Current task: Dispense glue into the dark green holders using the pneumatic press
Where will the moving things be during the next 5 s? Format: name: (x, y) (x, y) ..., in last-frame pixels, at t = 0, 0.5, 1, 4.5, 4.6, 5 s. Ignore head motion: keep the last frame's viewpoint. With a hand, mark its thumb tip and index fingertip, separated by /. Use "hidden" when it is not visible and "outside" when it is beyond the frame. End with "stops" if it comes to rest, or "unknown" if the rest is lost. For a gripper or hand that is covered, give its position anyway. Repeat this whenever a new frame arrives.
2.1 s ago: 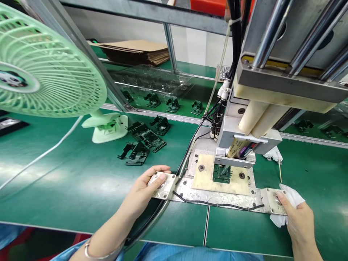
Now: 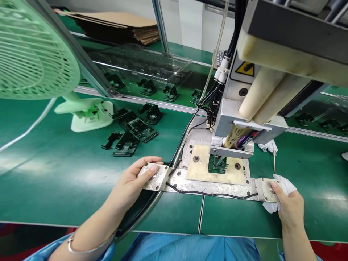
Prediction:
dark green plastic holder: hidden hidden hidden hidden (176, 135) (218, 174)
white wiping cloth: (283, 188) (283, 188) (284, 188) (289, 196) stops
right hand: (270, 181)/(273, 180) (271, 182)/(274, 179) (271, 182)/(275, 179) (279, 187)/(274, 191) (278, 186)/(274, 193) (279, 187)/(276, 189)

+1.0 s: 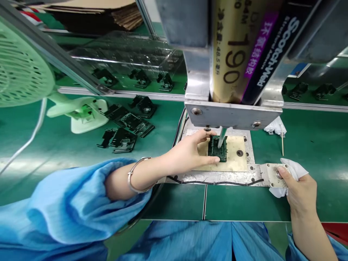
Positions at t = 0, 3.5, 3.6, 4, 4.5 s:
dark green plastic holder: hidden hidden (166, 126) (216, 164) (216, 153)
white wiping cloth: (293, 172) (298, 180) stops
right hand: (278, 167)/(282, 162) (287, 171)/(281, 175) (286, 170)/(282, 177) (287, 171)/(284, 173) (287, 170)/(286, 173)

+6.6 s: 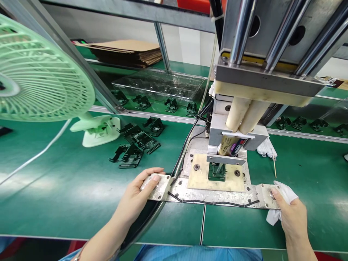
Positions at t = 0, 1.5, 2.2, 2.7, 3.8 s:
dark green plastic holder: (217, 172) (217, 172) (217, 172) (217, 172) outside
white wiping cloth: (284, 196) (287, 196) (288, 195) (287, 196) outside
left hand: (160, 175)/(161, 172) (163, 173)/(162, 172) (161, 174)/(162, 172) (207, 183)/(201, 152) outside
right hand: (271, 188)/(274, 189) (273, 189)/(277, 186) (273, 189)/(278, 186) (273, 190)/(278, 187) outside

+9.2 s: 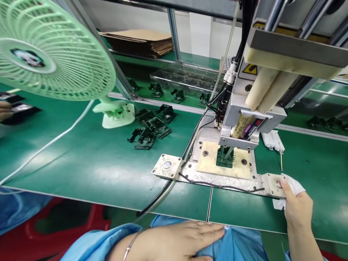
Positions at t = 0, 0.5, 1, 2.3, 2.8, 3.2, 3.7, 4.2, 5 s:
dark green plastic holder: (225, 157) (225, 157) (225, 157) (225, 157) (225, 157) (225, 157) (226, 154) (222, 172) (220, 220)
white wiping cloth: (293, 187) (288, 184) (289, 188) (295, 189) (294, 189) (294, 189) (293, 190) (293, 189) (271, 232)
right hand: (280, 179)/(282, 181) (278, 176)/(276, 174) (280, 179)/(277, 178) (281, 181)/(285, 181) (281, 182)/(285, 182) (281, 182)/(285, 182) (279, 182)/(283, 183) (278, 181)/(282, 182) (256, 220)/(258, 226)

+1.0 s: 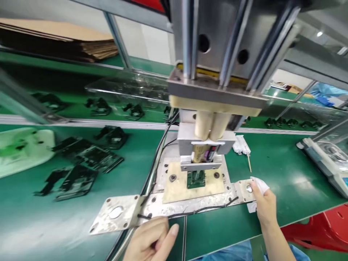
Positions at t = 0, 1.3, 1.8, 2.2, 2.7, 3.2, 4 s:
dark green plastic holder: (196, 178) (196, 178) (196, 178) (196, 178) (196, 175) (192, 202) outside
white wiping cloth: (259, 188) (264, 188) (263, 187) (264, 187) (263, 188) (262, 188) (249, 248)
left hand: (171, 225)/(153, 256) (172, 227)/(149, 260) (174, 226)/(153, 258) (168, 227)/(164, 239) (199, 187)/(193, 165) (200, 186)/(182, 199) outside
right hand: (251, 182)/(250, 180) (252, 184)/(256, 181) (252, 185)/(256, 182) (253, 185)/(256, 182) (251, 185)/(255, 183) (250, 184)/(254, 183) (234, 239)/(236, 248)

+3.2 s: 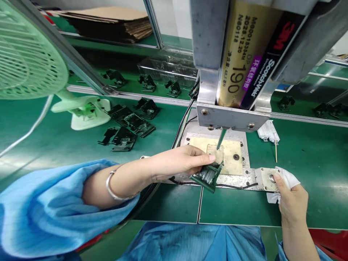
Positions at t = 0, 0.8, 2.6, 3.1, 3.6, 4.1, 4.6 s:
dark green plastic holder: (208, 174) (196, 244) hidden hidden hidden hidden hidden
white wiping cloth: (287, 181) (264, 234) hidden hidden (289, 184) stops
left hand: (218, 161)/(199, 169) outside/(189, 233) unknown
right hand: (273, 174)/(277, 173) (247, 220)/(249, 229) unknown

